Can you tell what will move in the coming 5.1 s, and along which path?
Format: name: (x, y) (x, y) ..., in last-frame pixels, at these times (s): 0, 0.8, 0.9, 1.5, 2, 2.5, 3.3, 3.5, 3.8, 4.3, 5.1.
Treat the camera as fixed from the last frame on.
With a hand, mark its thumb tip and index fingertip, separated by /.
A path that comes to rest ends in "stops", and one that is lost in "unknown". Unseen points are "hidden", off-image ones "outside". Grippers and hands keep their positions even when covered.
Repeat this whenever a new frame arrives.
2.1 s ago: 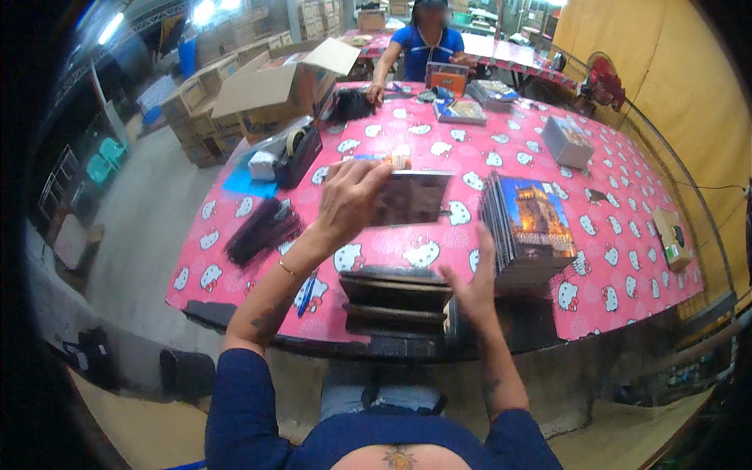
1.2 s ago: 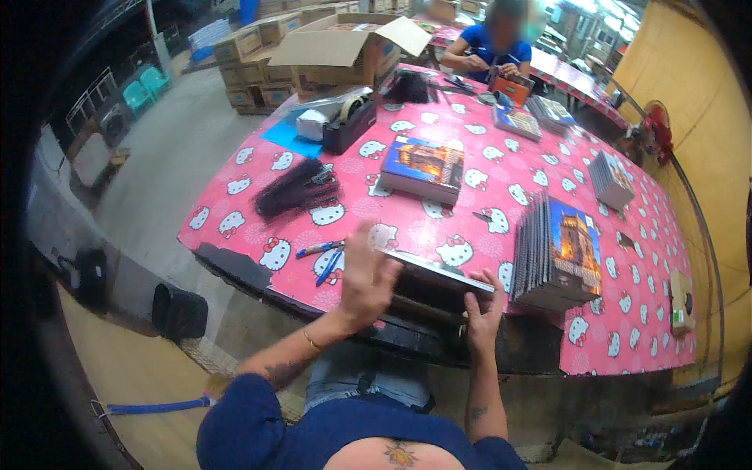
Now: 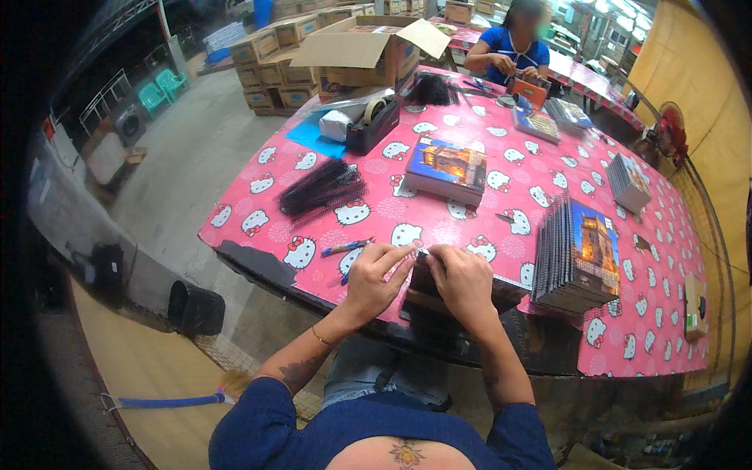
notebook with castle cover: (472, 286) (473, 285) (473, 284) (475, 281) (472, 280) (469, 278) (473, 284) (458, 280) (454, 280) (447, 275) (443, 269)
black spiral coil: (376, 247) (379, 247) (379, 247) (388, 244) (393, 243) (410, 247) (426, 256) (422, 253) (424, 256) (436, 255) (451, 257)
left hand: (410, 261)/(412, 245) (414, 253)/(411, 248) (414, 252)/(410, 248) (421, 258)/(425, 245) (438, 305)/(427, 251) (439, 313)/(441, 266) (438, 345)/(455, 304) (450, 327)/(463, 281) (455, 316)/(465, 269) (466, 311)/(476, 261) (483, 314)/(492, 265)
right hand: (430, 258)/(434, 253) (430, 259)/(436, 256) (429, 259)/(436, 256) (440, 261)/(440, 252) (447, 261)/(447, 256) (470, 275)/(468, 264) (491, 294)/(507, 270) (483, 287)/(488, 276) (473, 286)/(484, 274) (474, 293)/(469, 278) (476, 292)/(471, 278)

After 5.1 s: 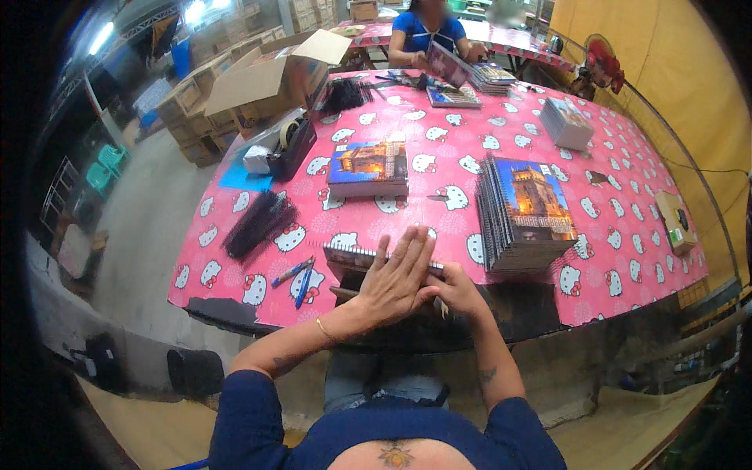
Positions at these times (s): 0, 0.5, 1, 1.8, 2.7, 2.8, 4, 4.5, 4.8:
notebook with castle cover: (382, 268) (409, 291) (398, 267) (385, 267) (555, 173) (549, 177) (532, 198) stops
black spiral coil: (382, 255) (408, 282) (396, 252) (385, 252) (598, 166) (590, 172) (501, 198) (503, 202) (505, 203)
blue-handled pliers: (300, 275) (300, 275) (330, 292) (302, 281) (291, 279) stops
left hand: (434, 300)/(426, 251) (354, 277)/(364, 265) (310, 281)/(326, 279) (309, 286)/(304, 264) (563, 141)/(555, 92) (560, 144)/(551, 98) (523, 203)/(486, 194) (526, 152)/(507, 139) (526, 162)/(504, 168)
right hand: (421, 281)/(413, 268) (378, 334)/(377, 316) (354, 255)/(356, 244) (410, 251)/(416, 225) (583, 206)/(586, 195) (580, 208)/(581, 198) (554, 198)/(550, 183) (550, 221)/(560, 198) (529, 222)/(527, 214)

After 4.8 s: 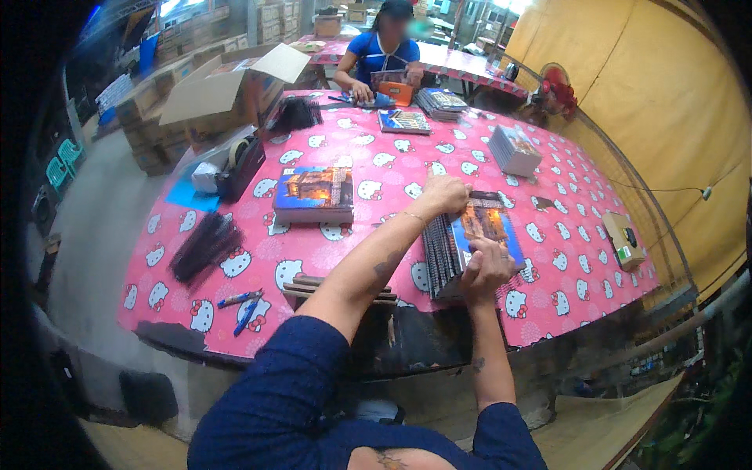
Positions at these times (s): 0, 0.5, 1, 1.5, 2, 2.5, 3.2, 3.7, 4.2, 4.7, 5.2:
notebook with castle cover: (314, 188) (313, 190) (382, 266) (354, 302) (362, 303) (360, 301) (362, 300) (358, 298) (350, 298) (352, 298) (344, 298)
black spiral coil: hidden hidden hidden hidden hidden (253, 283) (238, 285) (256, 280) (269, 278) stops
left hand: (474, 190)/(452, 196) (301, 216)/(307, 206) (361, 251)/(375, 235) (329, 296)/(331, 274) (228, 256)/(224, 247) (276, 281)/(276, 266) (300, 289)/(296, 273) (307, 286)/(305, 256) (343, 344)/(318, 299) (344, 335)/(330, 288) (349, 341)/(339, 294)
right hand: (476, 252)/(474, 242) (366, 309)/(371, 282) (397, 298)/(408, 268) (367, 314)/(378, 285) (387, 307)/(403, 276) (312, 287)/(310, 279) (312, 288)/(312, 281) (326, 288)/(326, 280) (340, 292)/(337, 282) (348, 295)/(343, 284) (360, 301)/(355, 261)

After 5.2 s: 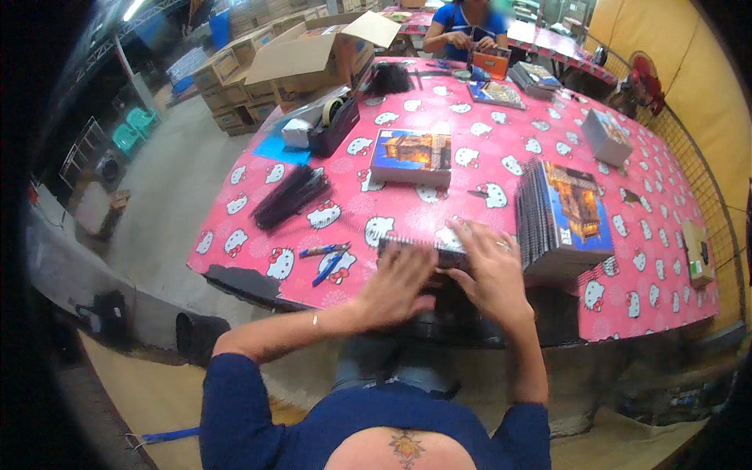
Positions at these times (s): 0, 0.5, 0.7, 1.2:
black spiral coil: (362, 231) (357, 234) (370, 237) (382, 245)
left hand: (432, 304)/(431, 255) (436, 300)/(437, 248) (448, 259)/(434, 203) (456, 268)/(447, 212)
right hand: (453, 264)/(457, 221) (458, 270)/(464, 260) (458, 273)/(461, 261) (457, 278)/(450, 263)

